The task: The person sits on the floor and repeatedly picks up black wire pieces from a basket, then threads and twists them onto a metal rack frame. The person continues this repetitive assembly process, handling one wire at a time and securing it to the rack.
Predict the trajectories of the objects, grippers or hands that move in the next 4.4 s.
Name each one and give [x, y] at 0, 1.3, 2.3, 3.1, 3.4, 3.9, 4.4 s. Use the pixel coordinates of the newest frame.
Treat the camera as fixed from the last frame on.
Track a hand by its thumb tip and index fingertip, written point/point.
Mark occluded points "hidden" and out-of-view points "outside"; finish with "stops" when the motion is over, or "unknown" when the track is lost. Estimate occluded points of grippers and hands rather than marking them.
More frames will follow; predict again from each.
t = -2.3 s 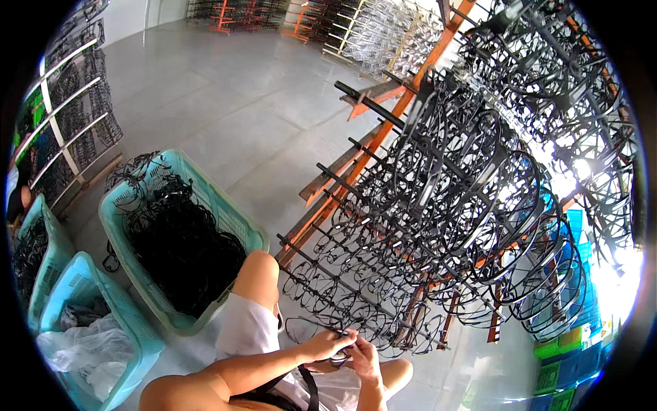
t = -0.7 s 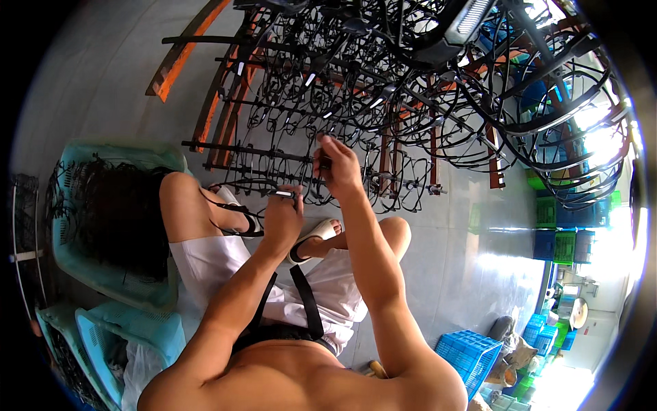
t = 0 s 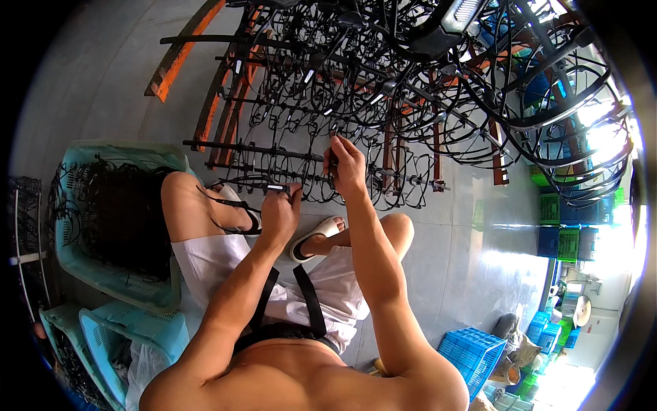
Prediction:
black plastic glasses frame: [249, 206] [287, 235] [274, 238] [347, 190] [298, 171] [298, 163] [298, 164]
black plastic glasses frame: [238, 211] [251, 223] [234, 223] [213, 240] [229, 247] [234, 222] [234, 223]
left hand: [300, 191]/[299, 187] [278, 211]/[283, 177] [255, 218]/[264, 196] [247, 249]/[263, 225] [269, 205]/[263, 184] [267, 189]/[264, 184] [267, 187]/[264, 183]
right hand: [335, 139]/[328, 138] [297, 212]/[292, 197] [277, 241]/[266, 226] [382, 195]/[364, 196] [307, 138]/[300, 134] stops

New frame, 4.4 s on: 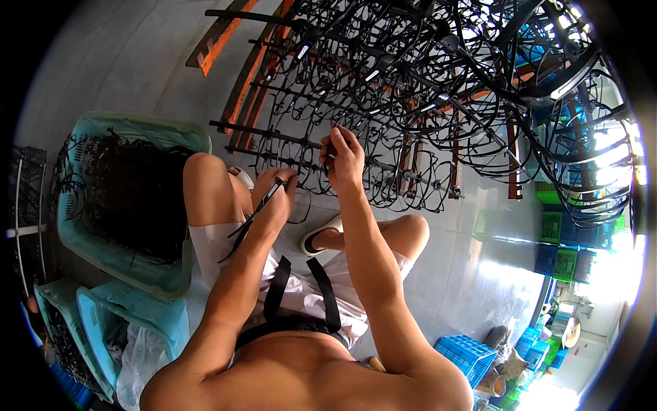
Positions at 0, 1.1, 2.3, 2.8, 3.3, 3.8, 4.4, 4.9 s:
black plastic glasses frame: [257, 211] [260, 209] [304, 151] [292, 153] [290, 158] [292, 159] hidden hidden
left hand: [294, 177]/[292, 173] [296, 173]/[294, 170] [260, 172]/[262, 157] [257, 168]/[256, 162] [257, 161]/[256, 154] [259, 159]/[256, 154] [263, 164]/[261, 160] [185, 222]/[176, 226]
right hand: [337, 130]/[331, 126] [337, 139]/[330, 137] [317, 137]/[309, 136] [302, 119]/[300, 123] [301, 129]/[299, 132] [299, 136]/[300, 139] [307, 121]/[299, 125] [248, 188]/[250, 170]

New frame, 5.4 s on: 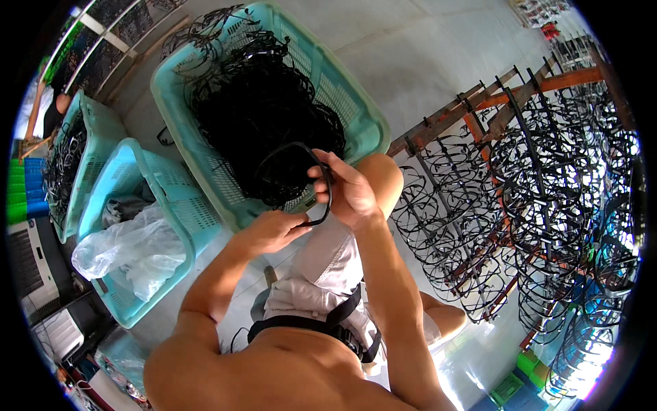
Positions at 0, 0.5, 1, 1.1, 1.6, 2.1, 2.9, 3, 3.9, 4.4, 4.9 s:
black plastic glasses frame: [308, 180] [469, 267] [432, 183] [433, 183] [433, 184] [429, 188] hidden hidden hidden hidden hidden
black plastic glasses frame: hidden hidden [304, 161] [297, 172] [340, 219] [390, 208] [415, 175] [416, 175] [415, 172] [382, 179] [442, 302]
left hand: [308, 234]/[305, 227] [333, 166]/[324, 172] [296, 185]/[304, 159] [295, 199]/[304, 181] [399, 218]/[419, 210] [407, 201]/[404, 198] [426, 194]/[420, 189] [429, 194]/[422, 191] [422, 200]/[418, 198] [385, 195]/[385, 195] [391, 329]/[392, 318]
right hand: [336, 153]/[314, 157] [479, 296]/[485, 267] [450, 171]/[449, 167] [450, 172]/[450, 169] [452, 173]/[452, 168] [448, 176]/[446, 171] [449, 167]/[444, 165] [449, 166]/[444, 164] [446, 171]/[443, 166] [401, 204]/[411, 192] [442, 325]/[438, 313]

